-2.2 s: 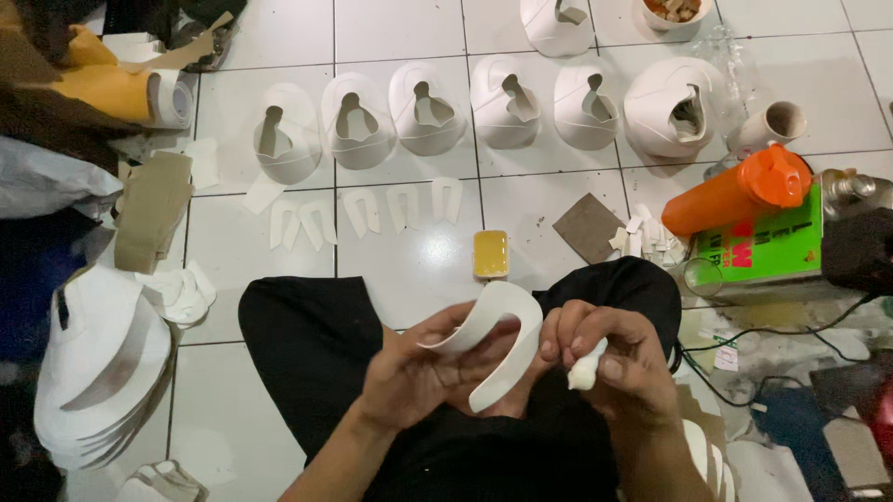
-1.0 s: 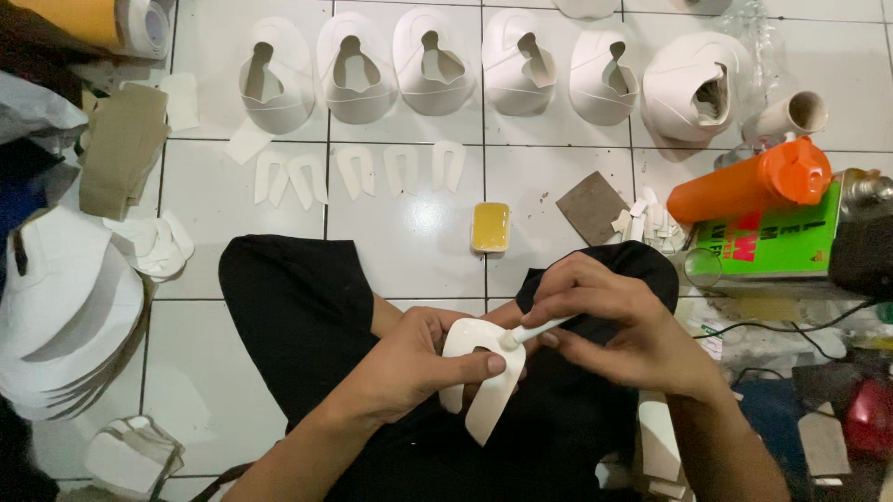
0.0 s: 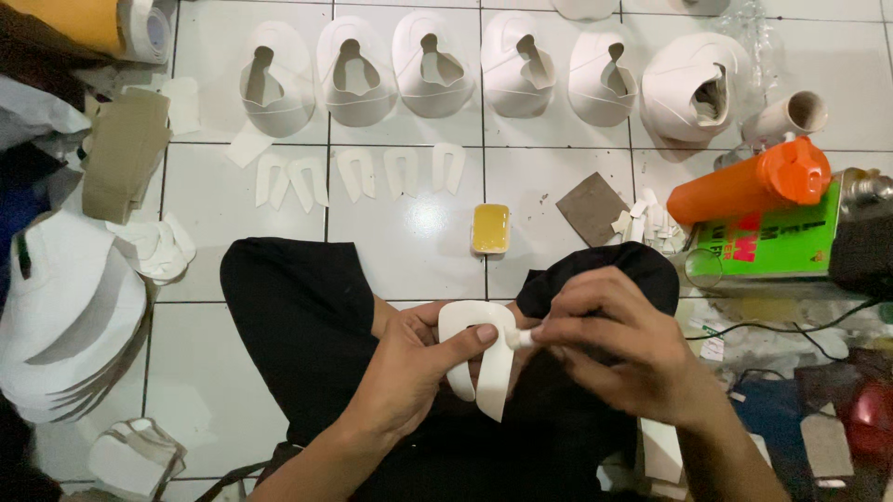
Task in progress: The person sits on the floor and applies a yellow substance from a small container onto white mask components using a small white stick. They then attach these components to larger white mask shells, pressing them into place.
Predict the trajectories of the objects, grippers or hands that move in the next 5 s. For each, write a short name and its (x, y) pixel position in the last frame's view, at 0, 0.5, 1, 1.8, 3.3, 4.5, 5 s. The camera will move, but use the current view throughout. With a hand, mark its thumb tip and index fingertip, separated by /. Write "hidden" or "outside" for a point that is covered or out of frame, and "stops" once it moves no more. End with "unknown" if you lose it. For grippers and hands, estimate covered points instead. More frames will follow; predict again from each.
white U-shaped piece: (480, 342) (485, 336) (484, 333) (482, 323) (469, 284) (457, 269) (499, 153)
small white applicator stick: (526, 337) (525, 327) (562, 344) (552, 340) (550, 372) (629, 353) (602, 220)
left hand: (492, 338)/(500, 321) (493, 328)/(492, 322) (503, 359)/(508, 334) (505, 345)/(501, 340) (484, 296)/(483, 284) (469, 284)/(463, 264) (508, 167)/(497, 151)
right hand: (549, 350)/(541, 340) (553, 354)/(544, 327) (551, 366)/(545, 342) (547, 360)/(534, 341) (542, 389)/(538, 366) (630, 369)/(610, 348) (607, 228)/(602, 232)

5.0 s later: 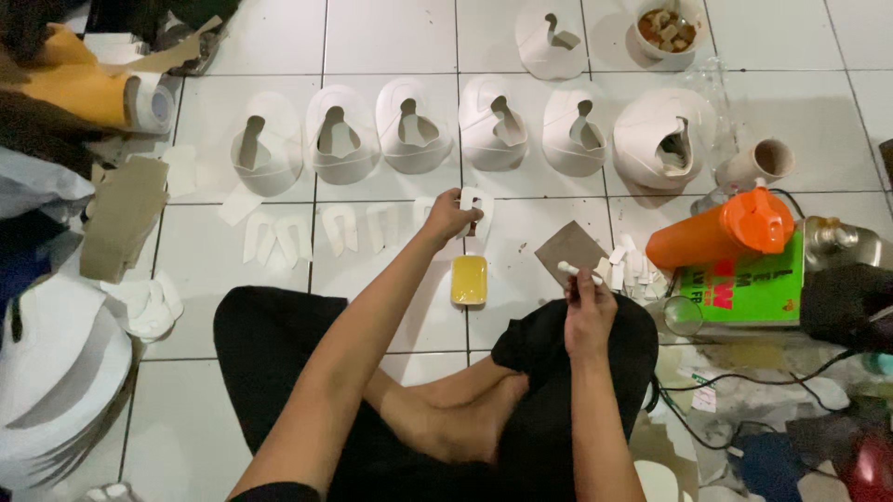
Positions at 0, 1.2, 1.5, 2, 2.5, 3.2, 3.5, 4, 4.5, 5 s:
small white applicator stick: (579, 272) (522, 277) (552, 250) (570, 246) (563, 255) stops
left hand: (486, 223)/(477, 208) (400, 293)/(403, 301) (384, 294)/(399, 323) (387, 293)/(405, 304) (381, 300)/(368, 292) (308, 252)/(288, 247) (278, 251)/(269, 243) (292, 230)/(282, 225) (283, 234)/(277, 230) (273, 236)/(265, 235)
right hand: (585, 279)/(581, 284) (526, 276)/(532, 269) (542, 254)/(552, 256) (563, 261)/(574, 263) (577, 260)/(591, 253) (542, 321)/(550, 315) (539, 322)/(545, 316) (532, 323)/(536, 317) stops

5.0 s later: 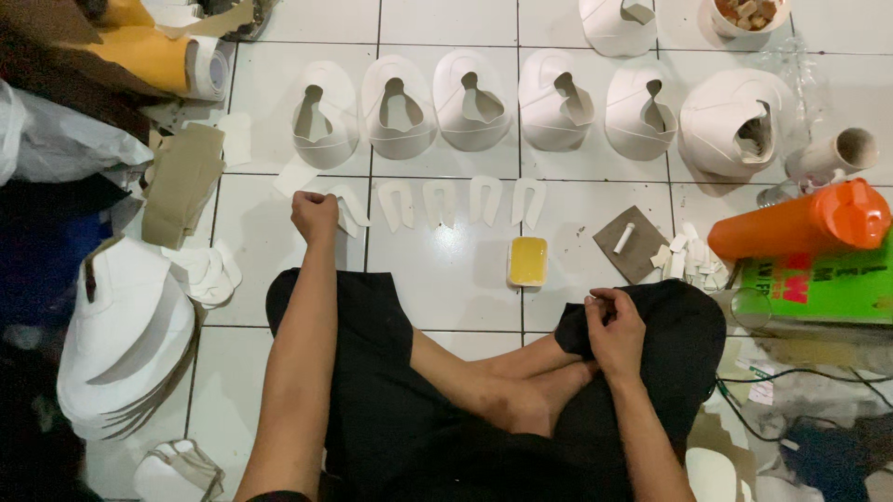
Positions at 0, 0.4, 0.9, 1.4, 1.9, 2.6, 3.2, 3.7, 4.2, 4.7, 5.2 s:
white U-shaped piece: (349, 205) (352, 207) (355, 216) (352, 206) (365, 225) (368, 234) (372, 234) (356, 222) (360, 210) stops
left hand: (329, 207)/(321, 205) (335, 208)/(329, 206) (336, 204)/(330, 199) (338, 211)/(330, 209) (353, 226)/(344, 215) (294, 205)/(286, 208) (357, 225)/(340, 226) (361, 232)/(336, 219) (362, 216)/(364, 212) (355, 220)/(354, 213) (304, 204)/(278, 214)

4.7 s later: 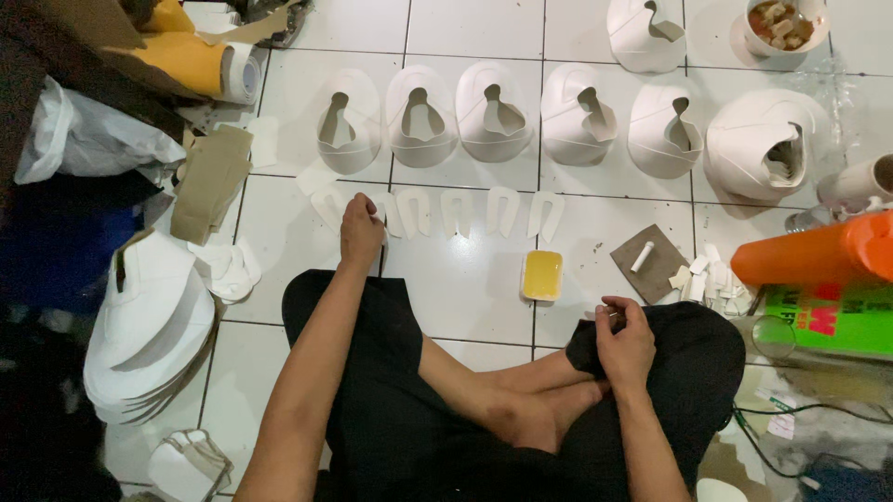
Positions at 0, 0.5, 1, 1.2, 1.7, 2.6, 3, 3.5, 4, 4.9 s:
white U-shaped piece: (328, 201) (334, 203) (332, 215) (331, 215) (312, 197) (656, 478) (614, 440) (637, 448) (680, 452) (655, 490)
white mask shell: (349, 123) (349, 123) (349, 123) (349, 123) (349, 123) (349, 123) (349, 123) (320, 113) (547, 395) (508, 372)
left hand: (373, 225)/(373, 218) (325, 207)/(300, 216) (307, 214)/(296, 208) (326, 217)/(303, 216) (311, 212)/(304, 208) (422, 205)/(413, 180) (338, 171)/(315, 135) (327, 126)/(295, 112) (506, 462)/(522, 422) (514, 347)/(521, 336)
right hand: (604, 317)/(608, 311) (603, 317)/(608, 311) (605, 318)/(609, 309) (604, 317)/(610, 308) (615, 322)/(621, 314) (683, 471)/(673, 457) (616, 442)/(611, 435) (650, 428)/(637, 435) (679, 403)/(670, 405) (656, 484)/(636, 473)

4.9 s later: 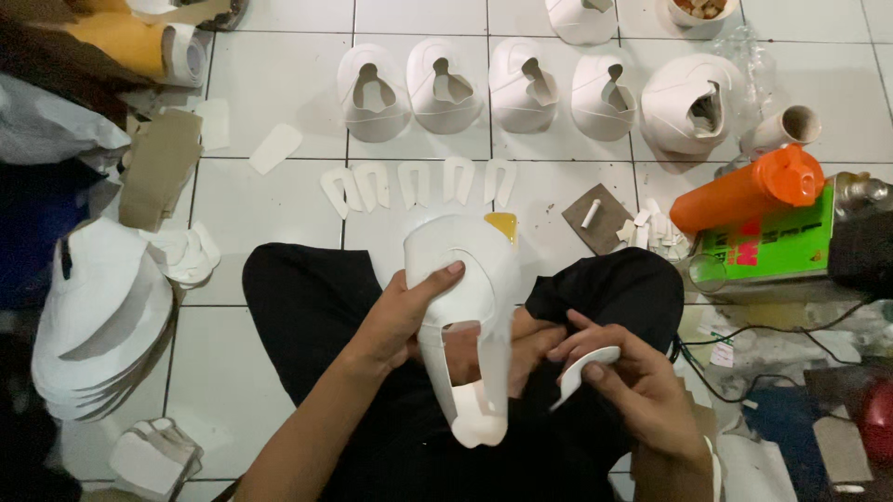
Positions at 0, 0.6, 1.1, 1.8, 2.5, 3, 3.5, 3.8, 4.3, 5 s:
white U-shaped piece: (583, 368) (504, 386) (500, 392) (509, 402) (498, 375) (514, 375) (519, 387) (498, 387) (494, 383) (487, 393)
white mask shell: (463, 314) (481, 308) (501, 309) (499, 322) (504, 329) (499, 325) (488, 331) (470, 348) (463, 353) (456, 360)
left hand: (460, 273)/(470, 273) (484, 300)/(448, 350) (504, 318)/(491, 334) (536, 372)/(509, 283) (476, 382)/(498, 342) (496, 386)/(457, 397) (496, 403)/(492, 369) (478, 408)/(477, 373) (495, 406)/(492, 381) (480, 413)/(471, 395)
right hand: (590, 374)/(574, 371) (514, 382)/(510, 375) (514, 390)/(510, 397) (515, 386)/(518, 404) (511, 401)/(508, 387) (530, 395)/(522, 384) (511, 402)/(519, 399) (501, 404)/(513, 403) (501, 400)/(514, 396) (509, 400)/(534, 399)

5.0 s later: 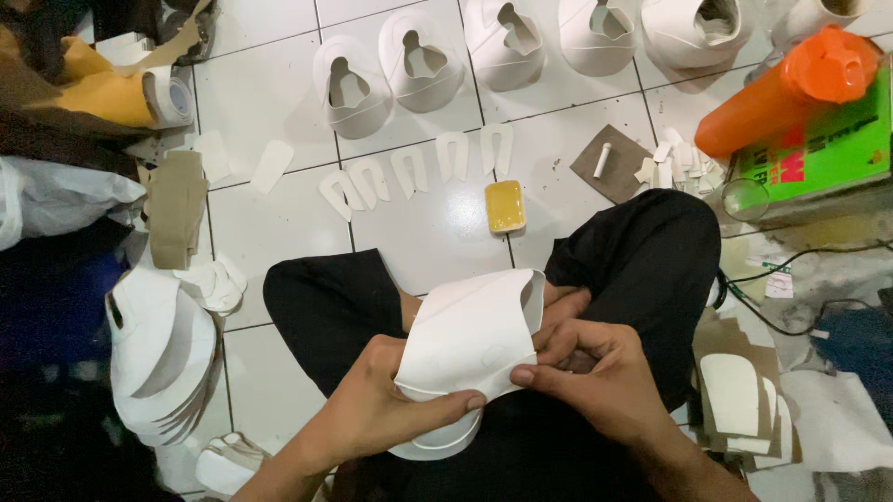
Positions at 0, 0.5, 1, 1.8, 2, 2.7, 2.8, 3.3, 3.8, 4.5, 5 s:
white U-shaped piece: (491, 385) (493, 386) (486, 394) (499, 364) (500, 360) (488, 329) (487, 330) (479, 342) (498, 345) (499, 337) (496, 330)
white mask shell: (465, 351) (464, 356) (476, 362) (481, 330) (467, 368) (452, 301) (456, 312) (448, 308) (463, 314) (463, 308) (451, 295)
left hand: (479, 411)/(470, 392) (480, 414)/(470, 399) (498, 393)/(491, 343) (501, 375)/(505, 336) (469, 342)/(476, 308) (461, 324)/(460, 298) (459, 324)/(463, 307) (459, 331)/(456, 383) (477, 332)/(468, 313) (484, 319)/(464, 305) (481, 310)/(453, 307)
right hand: (519, 386)/(545, 382) (518, 380)/(529, 353) (514, 384)/(508, 353) (501, 354)/(512, 350) (520, 421)/(507, 363) (507, 336)/(500, 320) (508, 343)/(502, 319) (500, 377)/(489, 341) (501, 348)/(508, 330) (499, 326)/(505, 318) (503, 337)/(506, 316)

